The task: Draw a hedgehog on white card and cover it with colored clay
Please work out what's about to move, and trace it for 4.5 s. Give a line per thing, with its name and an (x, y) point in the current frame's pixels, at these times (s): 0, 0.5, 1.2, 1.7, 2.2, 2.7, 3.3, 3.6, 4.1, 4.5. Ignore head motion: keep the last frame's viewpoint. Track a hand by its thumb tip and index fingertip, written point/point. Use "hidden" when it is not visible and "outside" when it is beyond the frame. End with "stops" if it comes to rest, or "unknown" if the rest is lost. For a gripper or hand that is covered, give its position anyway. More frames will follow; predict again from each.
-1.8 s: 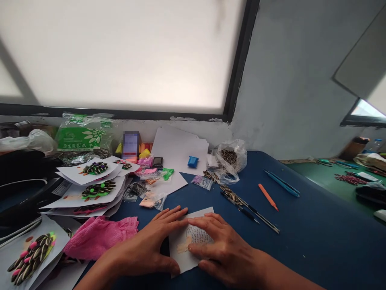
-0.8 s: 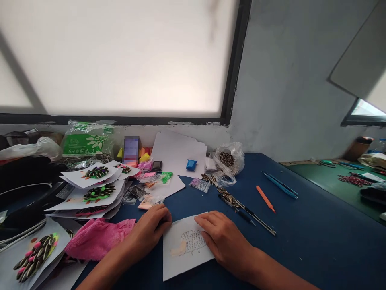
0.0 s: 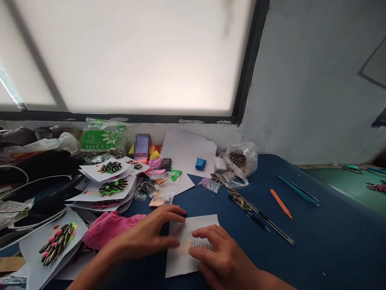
left hand: (176, 245)/(187, 221) (174, 281)/(193, 220) (173, 279)/(194, 223) (172, 269)/(192, 222) (175, 273)/(193, 222) stops
right hand: (202, 260)/(190, 256) (185, 261)/(181, 259) (190, 257)/(176, 252) (187, 264)/(177, 258) (193, 268)/(175, 264) (192, 266)/(178, 262) (193, 269)/(177, 267) (193, 269)/(180, 267) (190, 268)/(180, 262) (191, 269)/(178, 260)

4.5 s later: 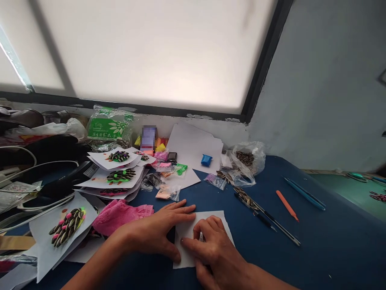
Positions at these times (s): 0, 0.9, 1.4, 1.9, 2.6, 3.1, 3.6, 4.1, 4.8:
left hand: (180, 265)/(199, 219) (183, 224)/(189, 216) (184, 224)/(190, 217) (183, 224)/(190, 216) (183, 224)/(190, 216) (183, 223)/(190, 216) (188, 215)/(196, 215) (181, 260)/(204, 224) (175, 267)/(202, 224)
right hand: (199, 262)/(186, 252) (196, 249)/(191, 253) (185, 265)/(186, 252) (183, 266)/(185, 249) (189, 262)/(184, 243) (208, 240)/(196, 241) (200, 266)/(194, 256) (198, 276)/(192, 250) (197, 256)/(191, 250)

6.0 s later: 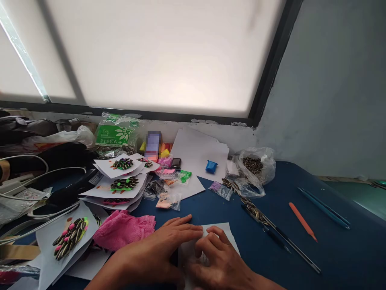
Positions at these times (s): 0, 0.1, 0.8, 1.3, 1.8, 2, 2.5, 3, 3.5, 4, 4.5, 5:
left hand: (177, 283)/(207, 235) (175, 282)/(206, 234) (176, 281)/(208, 234) (177, 280)/(208, 235) (177, 284)/(205, 235) (177, 285)/(202, 230) (188, 282)/(208, 234) (186, 279)/(207, 234) (183, 261)/(200, 222) (189, 259)/(199, 222) (190, 280)/(206, 224) (188, 279)/(206, 225)
right hand: (186, 282)/(189, 264) (185, 282)/(190, 267) outside/(188, 269) outside/(188, 267) (201, 272)/(193, 259) (214, 254)/(201, 250) (208, 270)/(199, 265) (208, 272)/(196, 266) (219, 240)/(215, 247) (214, 265)/(202, 261) (205, 267)/(199, 263) (204, 272)/(195, 263)

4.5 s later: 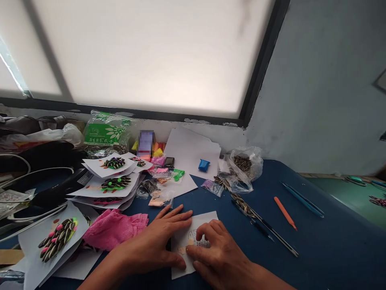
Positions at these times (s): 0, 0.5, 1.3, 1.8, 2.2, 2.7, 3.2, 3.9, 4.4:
white card with hedgehog drawing: (196, 243) (196, 243) (198, 246) (198, 248) (198, 248) (193, 250) (195, 249) (194, 249) (201, 250)
left hand: (182, 272)/(197, 218) (180, 271)/(198, 219) (174, 214)/(181, 205) (179, 211)/(187, 209) (184, 227)/(184, 226) (184, 245)/(191, 216) (185, 272)/(202, 223) (184, 273)/(199, 219) (165, 205)/(170, 199)
right hand: (196, 258)/(191, 256) (195, 263)/(187, 255) (213, 227)/(204, 214) (215, 228)/(209, 223) (210, 236)/(207, 241) (208, 253)/(193, 256) (204, 260)/(189, 261) (210, 238)/(200, 234) (214, 217)/(207, 218)

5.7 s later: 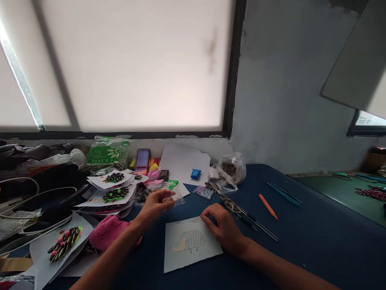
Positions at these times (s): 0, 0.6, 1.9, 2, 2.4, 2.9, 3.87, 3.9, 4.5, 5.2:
small bag of green clay: (172, 184) (172, 184) (191, 190) (192, 190) (182, 202) (177, 204) (191, 190) (192, 188) (192, 197) (187, 202)
clear bag with orange clay scraps: (174, 197) (161, 190) (176, 190) stops
left hand: (177, 199)/(176, 193) (161, 194)/(164, 193) (160, 204)/(166, 190) (159, 201)/(163, 184) (182, 199)/(183, 195) (180, 196)/(179, 196) (195, 193)/(189, 203) (195, 192)/(189, 202) (190, 191)/(185, 202) (186, 195)/(186, 200)
right hand: (204, 214)/(203, 223) (201, 209)/(201, 218) (192, 183)/(192, 179) (195, 183)/(196, 179) (188, 194)/(194, 197) (183, 201)/(187, 210) (186, 200)/(195, 205) (187, 199)/(196, 204) (195, 194)/(194, 196) (192, 191)/(191, 202)

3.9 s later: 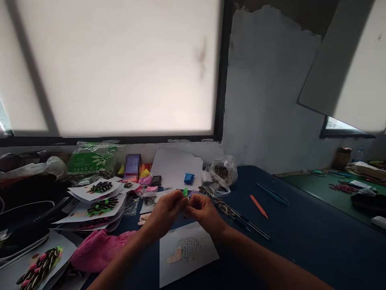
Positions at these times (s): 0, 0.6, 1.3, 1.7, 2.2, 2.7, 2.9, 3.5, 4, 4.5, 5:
small bag of green clay: (185, 194) (186, 203) (181, 209) (174, 211) (174, 211) (174, 210) (175, 208) (174, 210) (174, 210) (177, 208) (178, 210)
left hand: (189, 198)/(183, 208) (184, 197)/(179, 209) (180, 202)/(180, 206) (176, 197)/(168, 212) (174, 200)/(170, 212) (176, 199)/(173, 208) (178, 207)/(176, 207) (180, 209)/(175, 209) (179, 206)/(175, 208) (180, 205)/(176, 206) (184, 209)/(179, 208)
right hand: (181, 206)/(190, 210) (188, 200)/(187, 202) (186, 197)/(186, 208) (183, 204)/(189, 206) (181, 207)/(179, 209) (179, 213)/(176, 205) (180, 211)/(177, 203) (178, 215)/(173, 206) (177, 217)/(171, 207) (177, 215)/(176, 210) (178, 217)/(180, 215)

